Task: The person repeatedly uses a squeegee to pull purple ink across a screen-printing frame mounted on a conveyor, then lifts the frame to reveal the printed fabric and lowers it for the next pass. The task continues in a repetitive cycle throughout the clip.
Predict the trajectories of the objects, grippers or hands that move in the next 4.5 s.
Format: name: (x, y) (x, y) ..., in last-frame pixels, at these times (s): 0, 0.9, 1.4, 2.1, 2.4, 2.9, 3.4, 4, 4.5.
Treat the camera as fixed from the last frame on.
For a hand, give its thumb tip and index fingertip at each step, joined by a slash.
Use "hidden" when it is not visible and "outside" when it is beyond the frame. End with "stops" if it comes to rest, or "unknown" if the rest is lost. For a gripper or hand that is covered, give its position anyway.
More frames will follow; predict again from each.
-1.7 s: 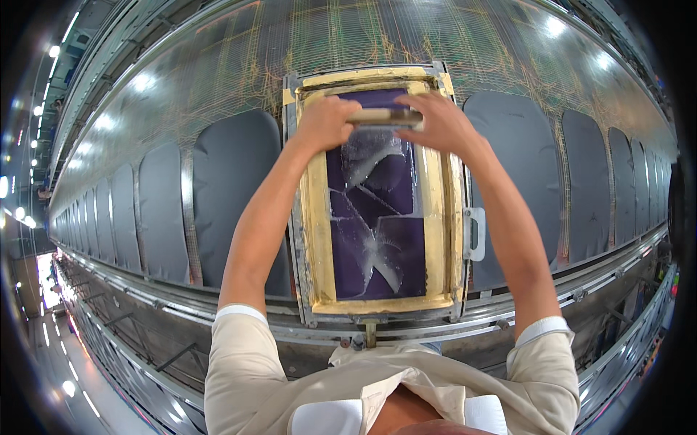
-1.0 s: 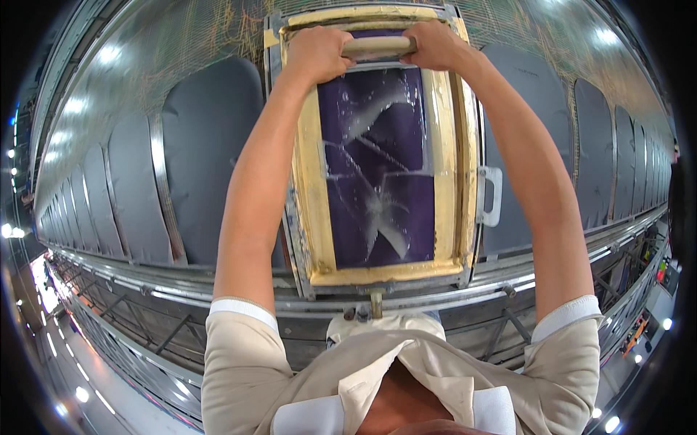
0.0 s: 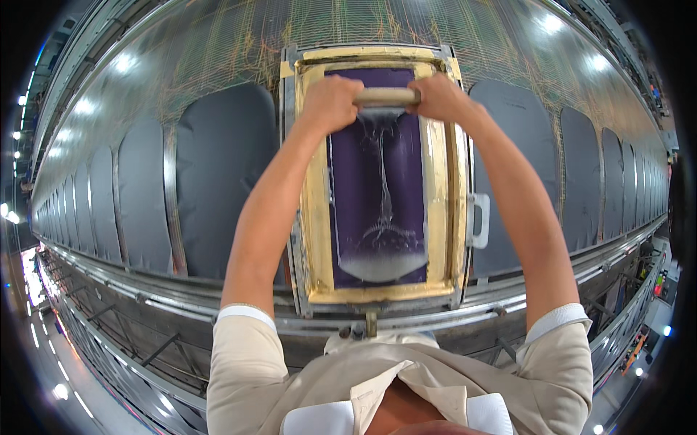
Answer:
wooden-handled squeegee: (386, 98) (390, 212) (398, 264) (245, 275) (240, 291) (224, 128) (229, 76) (236, 195) (232, 203)
screen-printing frame with purple mesh: (377, 174) (377, 174) (375, 173) (242, 175) (245, 179) (237, 184) stops
left hand: (353, 110)/(353, 102) (360, 221)/(364, 214) (362, 271)/(370, 256) (223, 285)/(223, 277) (216, 291)/(218, 283) (198, 142)/(202, 131) (214, 94)/(214, 79) (217, 204)/(215, 196) (212, 209)/(212, 201)
right hand: (409, 111)/(413, 100) (413, 217)/(414, 207) (477, 177)/(482, 174) (334, 178)/(340, 172) (321, 182)/(329, 179) (258, 138)/(270, 120) (248, 83)/(255, 72) (253, 202)/(257, 192) (252, 207)/(256, 200)

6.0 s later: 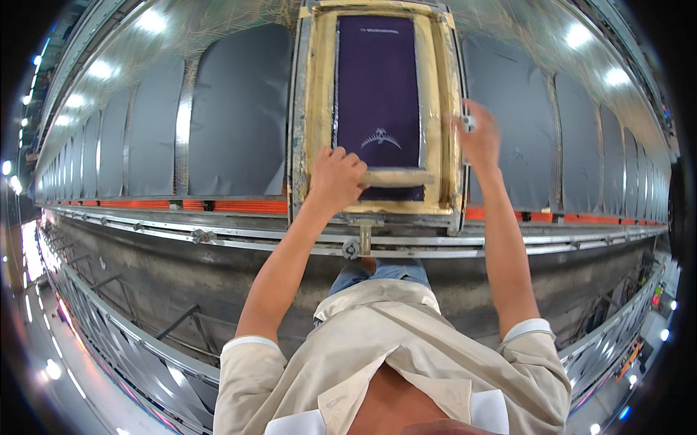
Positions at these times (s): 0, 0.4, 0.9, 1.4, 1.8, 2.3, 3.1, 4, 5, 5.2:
wooden-handled squeegee: (390, 178) (387, 180) (239, 195) (239, 153) (256, 37) (258, 20) (245, 154) (260, 28) (242, 178) (219, 178)
screen-printing frame with purple mesh: (378, 103) (380, 100) (254, 100) (260, 105) (251, 104) (251, 104) (251, 104) (251, 104) (267, 107) (244, 98)
left hand: (360, 183)/(362, 170) (346, 186)/(354, 174) (213, 199)/(217, 189) (212, 158)/(219, 146) (234, 47)/(234, 39) (241, 34)/(241, 25) (225, 156)/(225, 149) (241, 41)/(241, 31) (220, 181)/(221, 173) (200, 183)/(200, 172)
right hand: (449, 124)/(460, 114) (481, 107)/(485, 113) (334, 94)/(340, 101) (332, 107)/(340, 112) (280, 37)/(295, 18) (277, 29)/(284, 21) (264, 157)/(268, 149) (279, 36)/(286, 26) (342, 94)/(353, 101) (316, 81)/(327, 88)

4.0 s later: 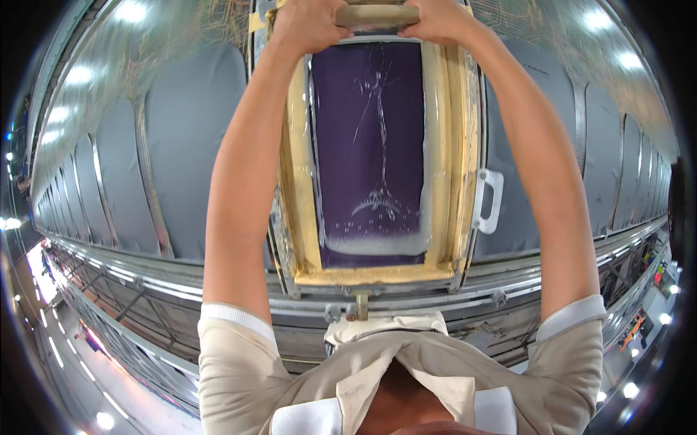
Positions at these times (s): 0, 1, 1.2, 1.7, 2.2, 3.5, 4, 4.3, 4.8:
wooden-handled squeegee: (376, 17) (390, 250) (368, 261) (229, 266) (202, 179) (213, 184) (205, 155) (198, 44) (201, 57)
screen-printing frame with purple mesh: (370, 141) (380, 133) (360, 128) (206, 156) (219, 154) (206, 157) stops
left hand: (349, 35)/(341, 16) (347, 249)/(352, 242) (322, 260)/(326, 250) (208, 269)/(207, 263) (180, 185)/(181, 178) (195, 193)/(190, 190) (187, 170)/(182, 160) (180, 65)/(177, 52) (184, 80)/(179, 63)
right hand: (405, 36)/(411, 22) (500, 146)/(502, 149) (500, 144)/(502, 148) (295, 144)/(307, 151) (302, 146)/(315, 146) (231, 192)/(235, 180) (225, 164)/(229, 150) (218, 49)/(225, 33) (227, 65)/(234, 48)

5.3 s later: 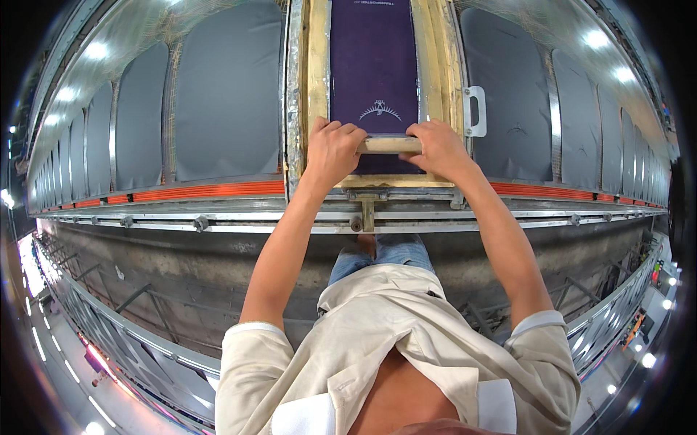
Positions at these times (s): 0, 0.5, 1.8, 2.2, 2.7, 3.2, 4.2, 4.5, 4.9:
wooden-handled squeegee: (388, 145) (389, 152) (225, 61) outside (237, 22) (231, 151) (237, 14) (231, 86) (227, 156)
screen-printing frame with purple mesh: (375, 72) (380, 81) (232, 90) (232, 90) (232, 90) (232, 90) (232, 90) (232, 90) (223, 94)
left hand: (356, 146)/(361, 136) (351, 156)/(354, 149) (201, 78)/(207, 71) (218, 15)/(216, 6) (218, 37)/(218, 27) (213, 155)/(210, 146) (220, 29)/(219, 18) (213, 100)/(209, 90) (209, 164)/(205, 154)
right hand: (404, 153)/(412, 136) (479, 84)/(482, 88) (271, 41)/(284, 30) (251, 0)/outside (254, 28)/(261, 21) (247, 150)/(249, 140) (252, 17)/(259, 8) (250, 90)/(252, 83) (262, 98)/(276, 80)

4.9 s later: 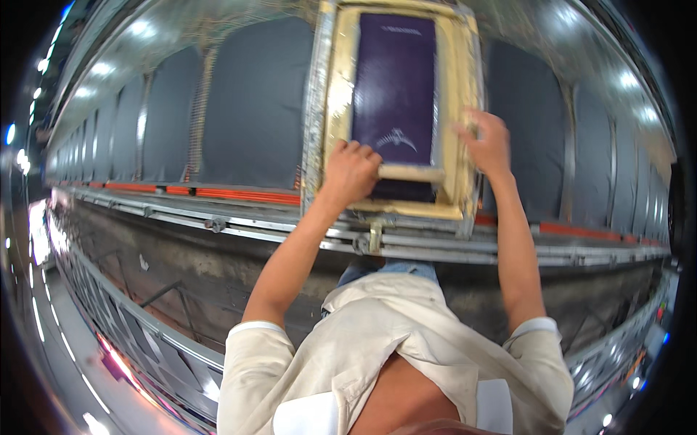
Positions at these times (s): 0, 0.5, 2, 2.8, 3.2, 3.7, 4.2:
wooden-handled squeegee: (403, 173) (379, 174) (274, 9) (254, 149) (257, 90) (275, 10) (261, 85)
screen-printing frame with purple mesh: (395, 103) (379, 94) (272, 100) stops
left hand: (374, 175)/(375, 163) (339, 180)/(345, 167) (258, 24)/(258, 14) (237, 152)/(235, 145) (239, 99)/(238, 91) (258, 18)/(258, 9) (244, 96)/(244, 87)
right hand: (461, 130)/(469, 116) (475, 104)/(479, 111) (287, 14)/(294, 7) (272, 150)/(274, 143) (272, 95)/(279, 88) (291, 13)/(296, 5) (275, 93)/(281, 84)

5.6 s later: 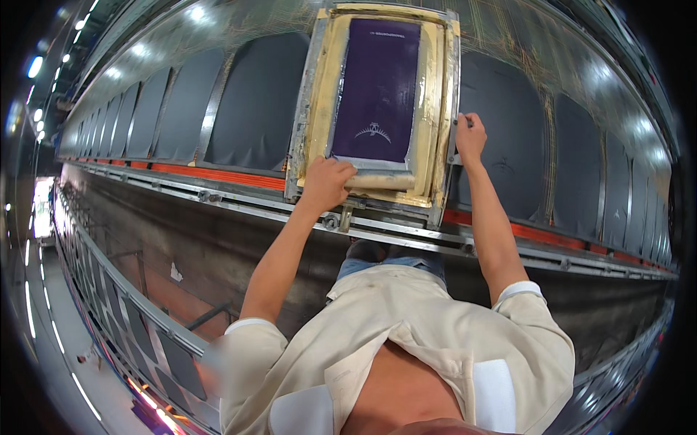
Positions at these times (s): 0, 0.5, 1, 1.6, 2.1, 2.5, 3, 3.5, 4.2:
wooden-handled squeegee: (376, 179) (375, 136) (397, 29) (391, 71) (381, 150) (398, 31) (396, 40) (378, 166) (361, 164)
left hand: (344, 187)/(354, 173) (346, 138)/(358, 125) (377, 34)/(376, 27) (372, 77)/(373, 68) (357, 151)/(359, 142) (378, 36)/(379, 26) (378, 45)/(378, 36) (352, 165)/(358, 155) (325, 167)/(333, 153)
right hand: (461, 115)/(461, 120) (459, 119)/(465, 120) (414, 37)/(421, 31) (410, 83)/(414, 75) (402, 157)/(406, 150) (414, 44)/(416, 37) (415, 51)/(418, 45) (394, 172)/(401, 160) (458, 106)/(459, 113)

